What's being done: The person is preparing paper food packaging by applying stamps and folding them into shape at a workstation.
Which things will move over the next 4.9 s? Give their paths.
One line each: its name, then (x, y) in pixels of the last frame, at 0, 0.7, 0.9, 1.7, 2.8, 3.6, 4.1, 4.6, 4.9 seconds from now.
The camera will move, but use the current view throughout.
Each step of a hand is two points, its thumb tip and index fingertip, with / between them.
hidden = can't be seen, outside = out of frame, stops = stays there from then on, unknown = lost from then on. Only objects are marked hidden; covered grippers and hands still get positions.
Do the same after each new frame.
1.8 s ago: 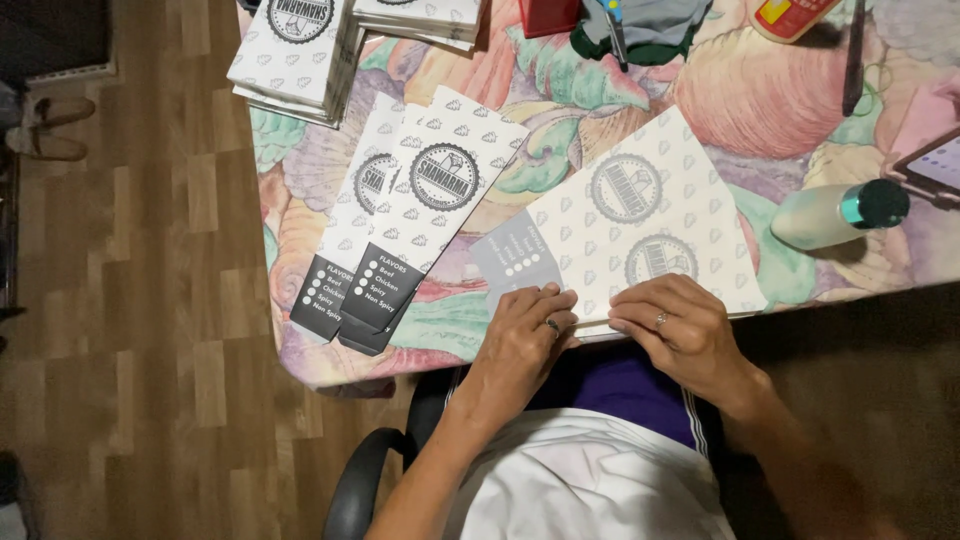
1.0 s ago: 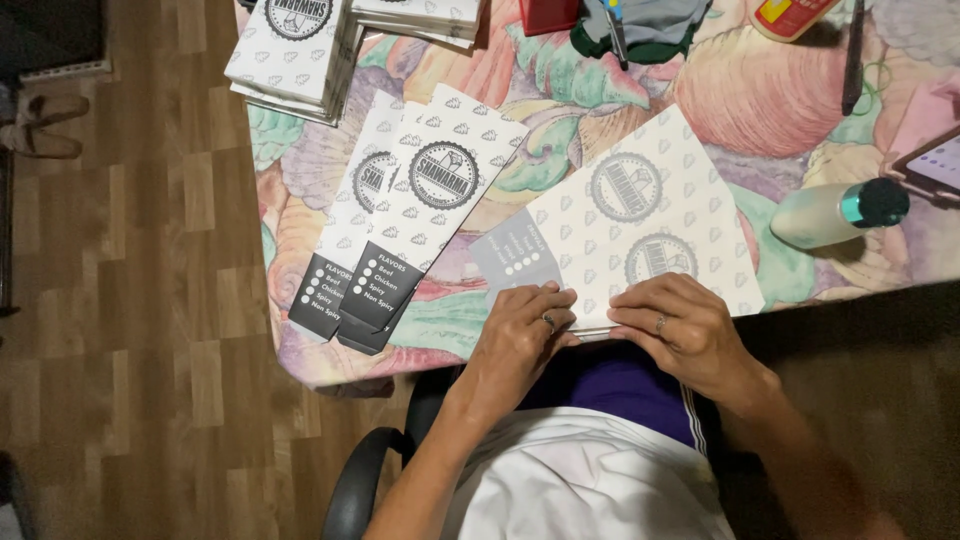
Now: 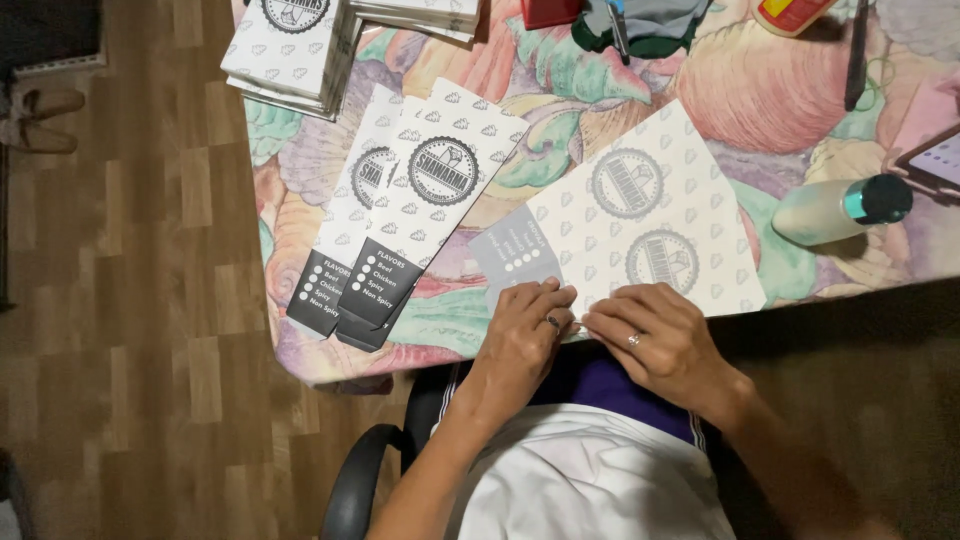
left hand: (582, 323)/(571, 323) (527, 336)/(519, 335) (525, 335)/(517, 335) (521, 319)/(506, 325) (512, 324)/(537, 316) (568, 365)/(583, 318) (538, 352)/(592, 316) (554, 352)/(616, 310) (560, 340)/(638, 306)
right hand: (592, 326)/(586, 322) (594, 329)/(583, 330) (592, 327)/(583, 330) (586, 314)/(592, 312) (585, 312)/(591, 313) (639, 309)/(643, 307) (637, 307)/(641, 304) (639, 304)/(662, 304) (682, 304)/(691, 302)

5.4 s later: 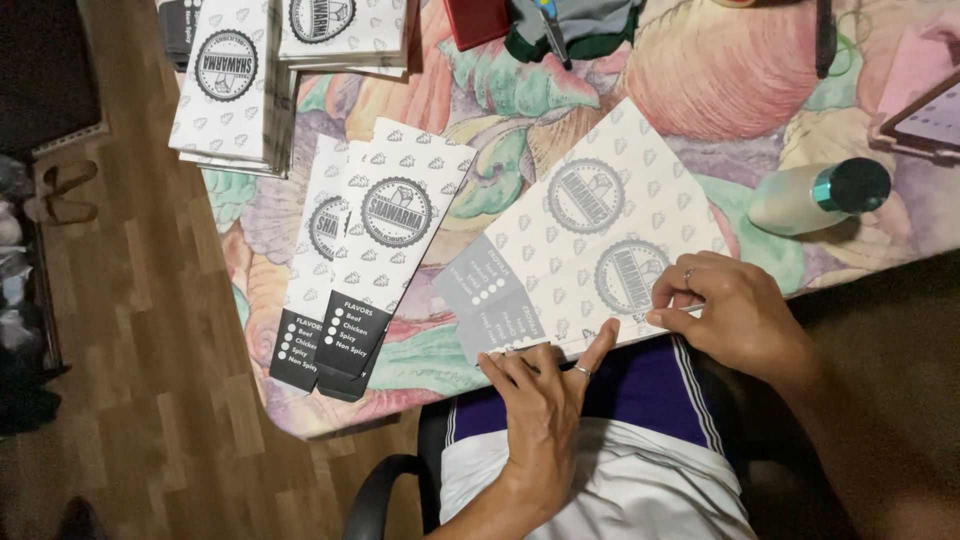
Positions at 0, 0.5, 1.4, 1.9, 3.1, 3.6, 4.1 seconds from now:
frosted bottle with teal cap: (813, 197) (813, 197) (813, 197) (679, 323) (787, 300) (685, 325) (603, 343)
left hand: (536, 361)/(619, 321) (535, 358)/(619, 323) (531, 363)/(615, 324) (524, 364)/(615, 319) (516, 367)/(615, 321) (522, 370)/(558, 336) (551, 371)/(542, 341)
right hand: (654, 313)/(664, 310) (669, 303)/(683, 302) (787, 239)/(886, 186) (648, 346)/(673, 287) (737, 323)/(769, 274) (649, 361)/(664, 295) (581, 380)/(580, 318)

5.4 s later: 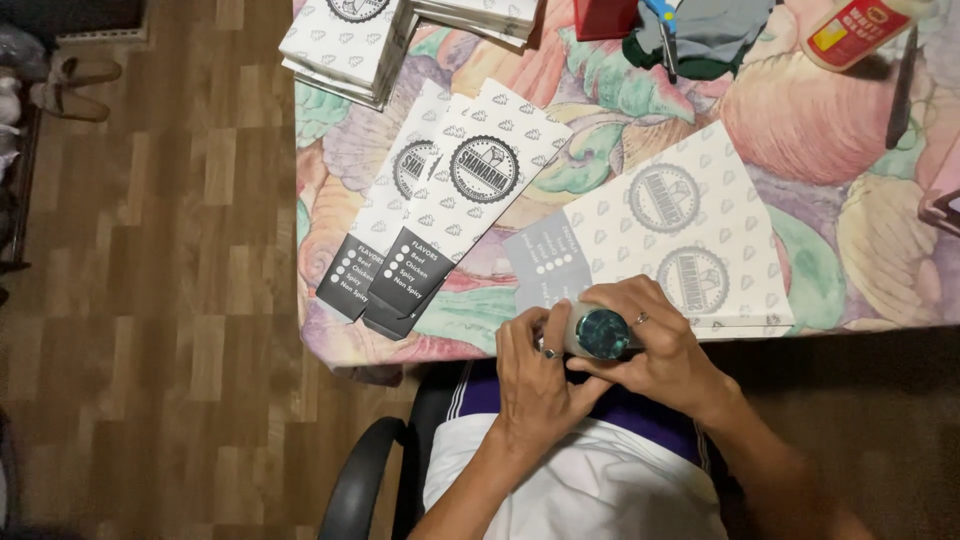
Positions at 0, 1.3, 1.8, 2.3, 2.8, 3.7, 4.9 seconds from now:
printed shawarma wrapper sheet: (657, 251) (651, 252) (655, 253) (652, 252) (652, 254) (646, 229) (642, 248)
frosted bottle with teal cap: (591, 330) (559, 331) (468, 307) stops
left hand: (609, 361)/(564, 306) (583, 338)/(551, 300) (520, 345)/(454, 347) (559, 340)/(561, 346) (590, 330)/(606, 311) (637, 351)/(617, 308) (635, 337)/(605, 296)
right hand: (571, 370)/(586, 297) (636, 337)/(640, 323) (639, 340)/(641, 324) (643, 330)/(640, 322) (644, 321)/(639, 316) (632, 293)/(632, 291) (648, 162)/(643, 153)

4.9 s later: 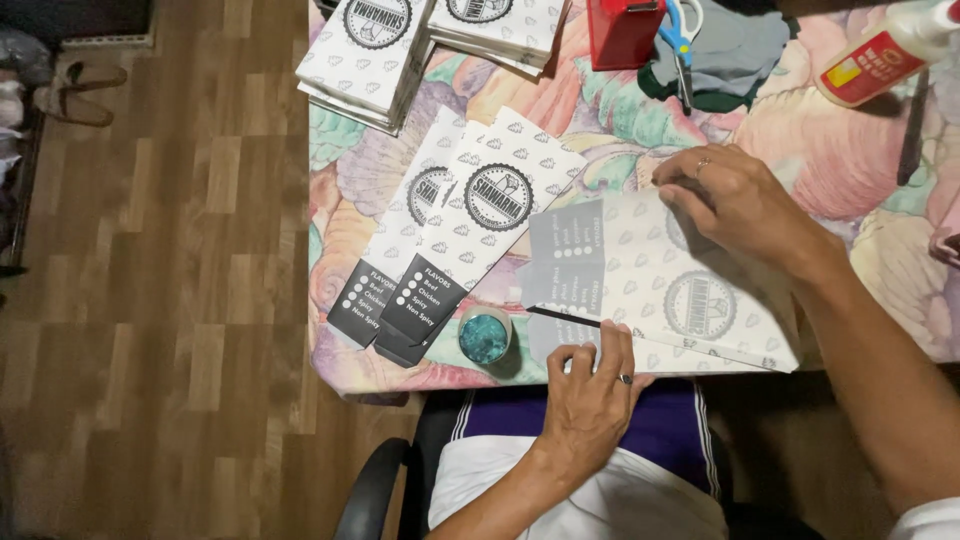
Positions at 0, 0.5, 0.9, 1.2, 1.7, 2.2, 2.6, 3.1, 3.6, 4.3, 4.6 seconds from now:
printed shawarma wrapper sheet: (660, 278) (659, 281) (674, 299) (670, 310) stops
left hand: (652, 367)/(623, 326) (651, 366)/(623, 326) (652, 369)/(626, 329) (653, 369)/(627, 332) (602, 319)/(605, 310) (596, 323)/(600, 314) (593, 321)/(600, 312) (605, 324)/(591, 338) (594, 325)/(590, 341) (629, 339)/(630, 331) (622, 354)/(630, 326)
right hand: (666, 191)/(662, 182) (662, 202)/(659, 197) (659, 328)/(660, 317) (649, 342)/(647, 333) (657, 336)/(656, 336) (749, 362)/(741, 352) (749, 369)/(746, 360) (746, 365)/(743, 353) (747, 367)/(745, 355) (757, 370)/(736, 354) (761, 370)/(737, 354)

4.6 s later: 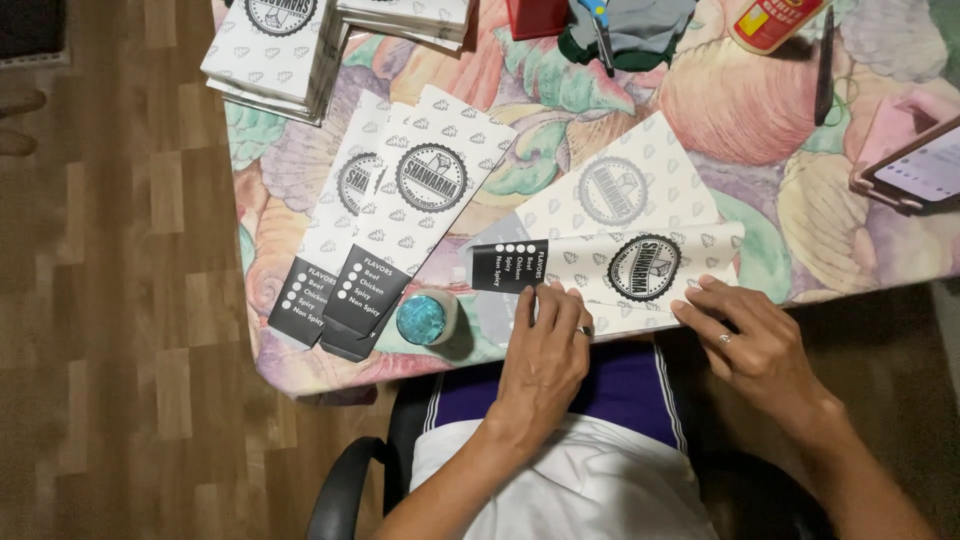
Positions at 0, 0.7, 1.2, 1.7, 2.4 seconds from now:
left hand: (567, 322)/(572, 293) (603, 343)/(605, 293) (587, 328)/(607, 294) (598, 334)/(609, 296) (579, 325)/(591, 294)
right hand: (704, 321)/(678, 308) (701, 318)/(679, 309) (697, 314)/(674, 310) (702, 315)/(676, 312) (476, 322)/(476, 208)

